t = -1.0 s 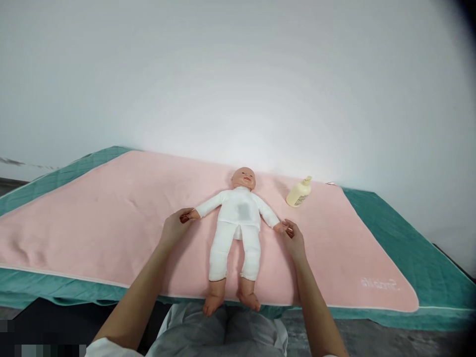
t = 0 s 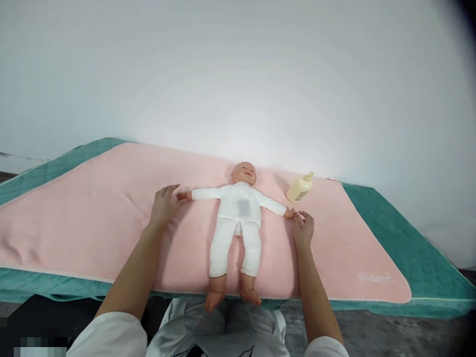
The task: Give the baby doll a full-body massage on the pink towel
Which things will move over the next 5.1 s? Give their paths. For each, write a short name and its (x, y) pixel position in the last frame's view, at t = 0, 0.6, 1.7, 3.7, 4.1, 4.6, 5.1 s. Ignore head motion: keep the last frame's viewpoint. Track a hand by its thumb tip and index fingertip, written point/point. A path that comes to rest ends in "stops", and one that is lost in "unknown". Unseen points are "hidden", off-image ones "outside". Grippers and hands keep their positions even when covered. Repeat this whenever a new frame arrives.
left hand: (185, 199)/(179, 187) (208, 287)/(218, 260) (216, 230)/(216, 214) (196, 275)/(208, 267) (197, 278)/(212, 273) (207, 290)/(222, 277) unknown

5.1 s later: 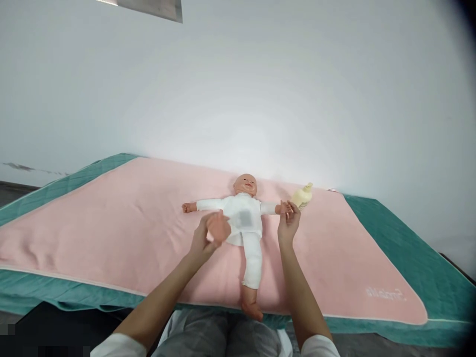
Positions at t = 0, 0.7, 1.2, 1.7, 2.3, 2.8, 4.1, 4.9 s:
right hand: (284, 210)/(289, 203) (249, 229)/(240, 229) (259, 224)/(255, 219) (288, 212)/(296, 206) (292, 215)/(296, 213) (292, 216)/(295, 216) (272, 217)/(277, 206) (251, 229)/(247, 221)

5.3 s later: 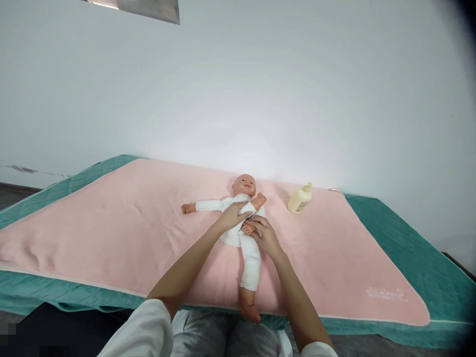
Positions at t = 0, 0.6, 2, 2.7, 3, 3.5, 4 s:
left hand: (252, 212)/(253, 205) (240, 233)/(240, 208) (199, 295)/(229, 283) (208, 312)/(211, 286) (193, 294)/(182, 257) (228, 222)/(214, 199) (245, 211)/(249, 200)
right hand: (250, 230)/(245, 222) (269, 215)/(271, 207) (290, 214)/(291, 219) (291, 215)/(291, 219) (291, 215)/(291, 219) (280, 219)/(285, 208) (250, 229)/(243, 220)

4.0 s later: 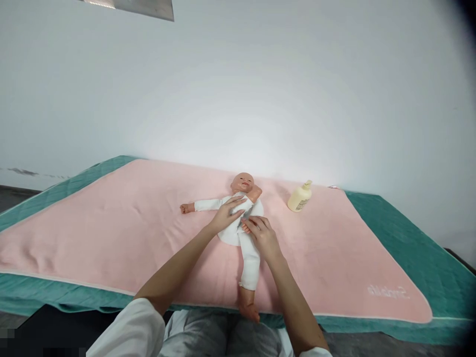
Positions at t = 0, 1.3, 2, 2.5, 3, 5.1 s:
left hand: (244, 210)/(248, 199) (220, 247)/(220, 230) (200, 301)/(218, 274) (206, 308)/(213, 289) (199, 262)/(189, 232) (215, 255)/(217, 238)
right hand: (250, 228)/(243, 219) (287, 209)/(290, 205) (292, 212)/(292, 217) (291, 214)/(292, 218) (278, 209)/(292, 199) (288, 212)/(289, 216)

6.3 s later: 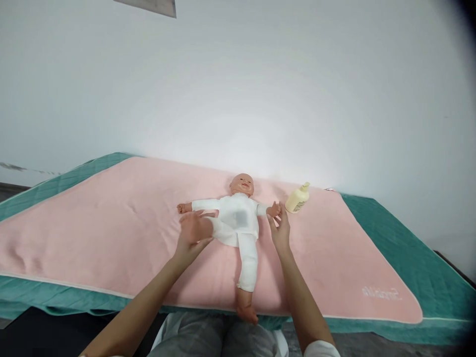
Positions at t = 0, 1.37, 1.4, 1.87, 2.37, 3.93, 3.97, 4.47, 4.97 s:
left hand: (214, 235)/(205, 212) (240, 210)/(233, 196) (239, 210)/(232, 195) (226, 222)/(217, 196) (215, 262)/(215, 247) unknown
right hand: (271, 215)/(280, 202) (258, 225)/(255, 215) (260, 224)/(259, 212) (287, 217)/(288, 218) (288, 218)/(288, 221) (265, 221)/(265, 212) (262, 223)/(261, 214) (243, 229)/(238, 221) (242, 229)/(237, 222)

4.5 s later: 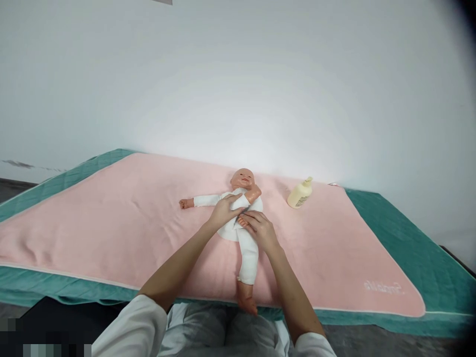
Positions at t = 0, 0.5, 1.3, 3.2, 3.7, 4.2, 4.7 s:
left hand: (244, 207)/(244, 193) (246, 208)/(246, 197) (214, 248)/(218, 235) unknown
right hand: (245, 223)/(239, 216) (243, 224)/(239, 217) (292, 206)/(297, 202) (250, 302)/(244, 293) (244, 303)/(247, 280) (280, 221)/(268, 206) (243, 203)/(242, 196)

